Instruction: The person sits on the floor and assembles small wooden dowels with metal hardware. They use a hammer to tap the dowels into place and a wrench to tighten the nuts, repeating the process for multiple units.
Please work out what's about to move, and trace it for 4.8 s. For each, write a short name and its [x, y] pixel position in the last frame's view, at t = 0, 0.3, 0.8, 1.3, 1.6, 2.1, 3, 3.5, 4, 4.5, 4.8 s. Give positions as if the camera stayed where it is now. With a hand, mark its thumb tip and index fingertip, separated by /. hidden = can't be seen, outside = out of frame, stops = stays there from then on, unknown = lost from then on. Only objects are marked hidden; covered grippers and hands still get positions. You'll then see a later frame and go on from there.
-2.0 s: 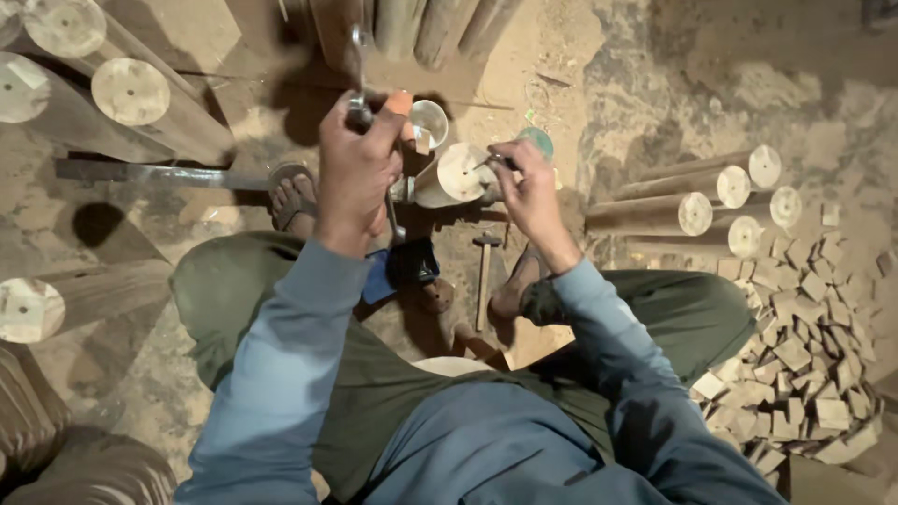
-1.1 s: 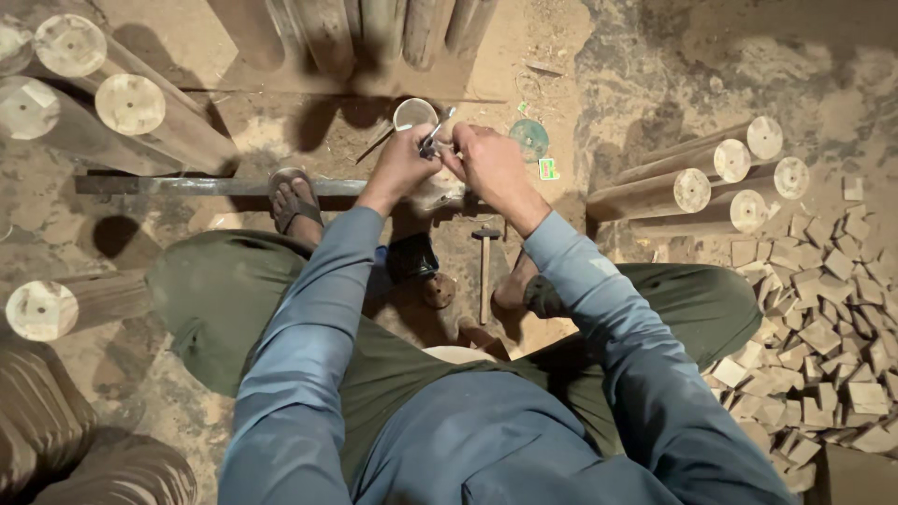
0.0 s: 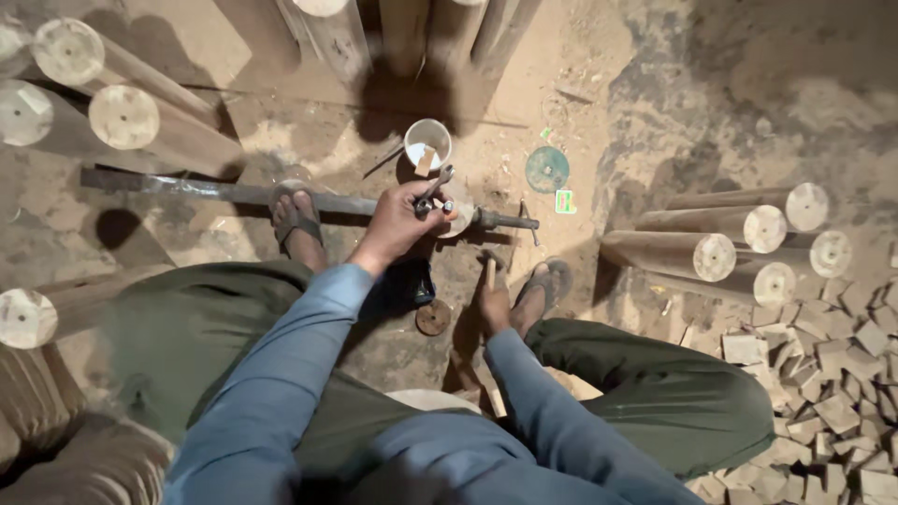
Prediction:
wooden-handled hammer: [490, 285] [526, 267] [485, 254] [488, 260] [506, 271] [477, 251] [564, 237] [528, 285] [488, 237] [508, 288] [472, 329]
long steel ring wrench: [424, 205] [433, 188] [435, 186] [431, 188] [403, 172] [405, 204] [404, 214] [402, 210] [403, 206] [409, 239] [438, 294]
short open-ended steel wrench: [436, 187] [446, 168] [448, 164] [446, 166] [407, 161] [405, 156] [404, 162] [403, 161] [404, 154] [387, 158] [422, 228]
left hand: [445, 212]/[448, 201] [455, 197]/[451, 186] [458, 193]/[450, 182] [458, 202]/[454, 185] [427, 168]/[426, 165] [428, 167]/[427, 161] [428, 165]/[427, 164] [427, 166]/[427, 163] [427, 163]/[428, 155] [412, 164]/[405, 173] [431, 191]/[432, 221]
right hand: [480, 278]/[479, 287] [513, 315]/[511, 298] [502, 309]/[505, 273] [507, 311]/[510, 279] [504, 316]/[513, 286] [498, 305]/[504, 275] [545, 292]/[567, 264] [514, 318]/[529, 302] [503, 292]/[515, 265] [506, 299]/[514, 283] [502, 278]/[495, 275]

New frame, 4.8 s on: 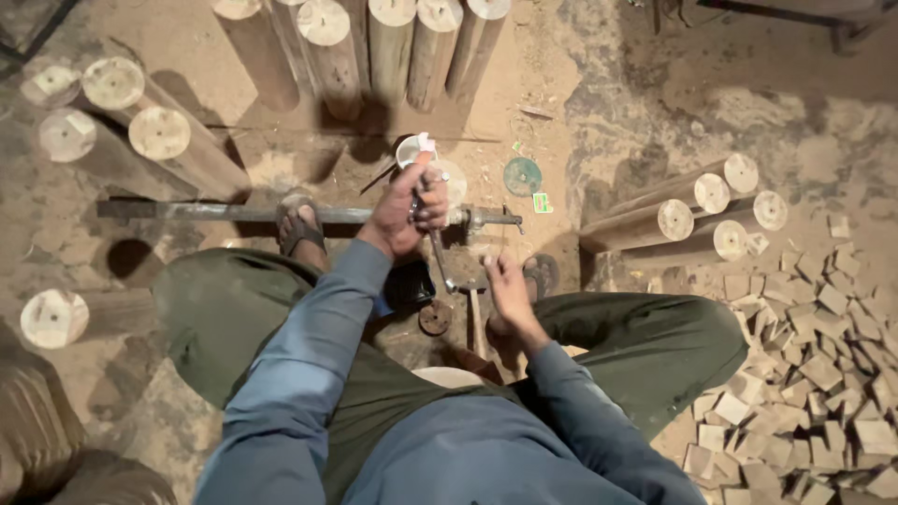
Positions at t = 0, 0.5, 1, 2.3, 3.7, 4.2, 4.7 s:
long steel ring wrench: [434, 245] [488, 218] [464, 182] [477, 201] [456, 185] [458, 201] [459, 209]
short open-ended steel wrench: [417, 189] [389, 194] [419, 211] [420, 225] [421, 229] [429, 227] [422, 222]
left hand: [422, 157]/[425, 183] [403, 184]/[394, 198] [426, 212]/[421, 212] [428, 206]/[423, 188] [427, 200]/[422, 184] [430, 190]/[422, 185] [435, 188]/[423, 186]
right hand: [485, 258]/[479, 258] [492, 213]/[484, 216] [454, 162]/[463, 178] [470, 182]/[456, 170] [483, 202]/[465, 182] [482, 208]/[466, 201] [479, 214]/[459, 201]

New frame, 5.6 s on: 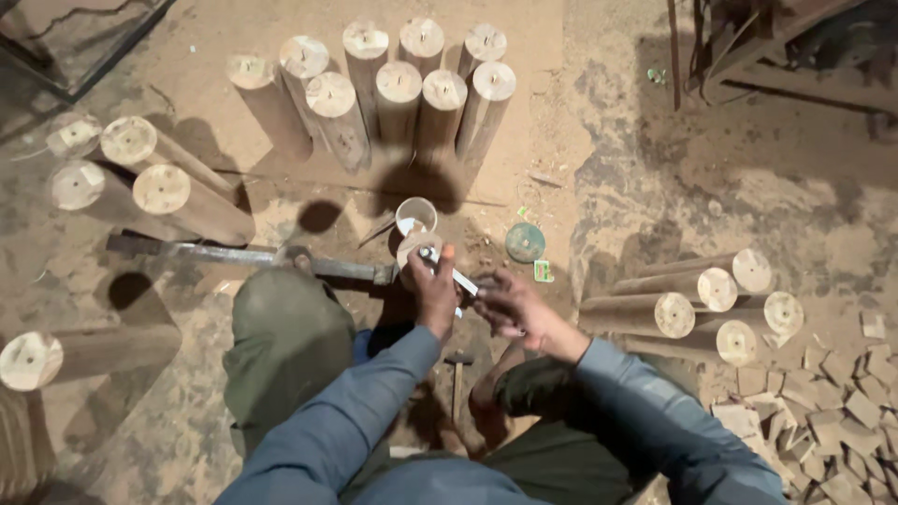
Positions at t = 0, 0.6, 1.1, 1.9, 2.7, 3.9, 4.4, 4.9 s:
long steel ring wrench: [466, 282] [473, 286] [472, 280] hidden hidden [460, 292] [457, 211] [428, 281]
short open-ended steel wrench: [441, 285] [401, 352] hidden hidden hidden hidden hidden hidden
metal hanger bolt with nuts: [425, 254] [417, 264] [413, 268] hidden hidden [437, 263] [437, 256] [433, 257]
left hand: [448, 245]/[434, 242] [413, 344]/[403, 334] [438, 299]/[387, 248] [454, 273]/[419, 239] [456, 249]/[431, 224] [460, 251]/[433, 230] [453, 257]/[425, 229] [459, 252]/[436, 228]
right hand: [483, 291]/[474, 281] [488, 284]/[482, 279] [495, 276]/[491, 271] [338, 174]/[327, 161] [375, 174]/[367, 162] [469, 359]/[460, 327] [457, 133]/[455, 125] [374, 347]/[351, 333]

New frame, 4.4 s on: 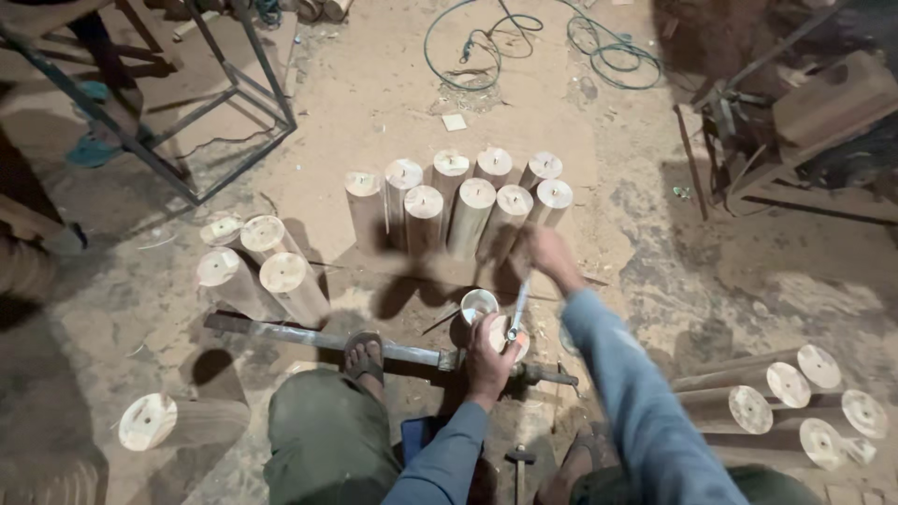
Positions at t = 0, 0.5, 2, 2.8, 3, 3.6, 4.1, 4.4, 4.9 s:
long steel ring wrench: [521, 300] [501, 360] [554, 353] [564, 342] [518, 368] [562, 360] [501, 300] [556, 358] [557, 359]
left hand: [520, 341]/[495, 313] [525, 337]/[503, 314] [523, 330]/[497, 306] [530, 331]/[505, 306] [529, 331]/[503, 307] [531, 334]/[505, 311] [526, 335]/[499, 313] [526, 337]/[499, 314] [547, 357]/[499, 309]
right hand: [522, 234]/[520, 228] [450, 423]/[428, 408] [600, 365]/[589, 341] [608, 344]/[595, 312] [504, 429]/[488, 406] [604, 376]/[594, 352] [454, 251]/[453, 236] [601, 371]/[590, 343] [441, 272]/[432, 262]

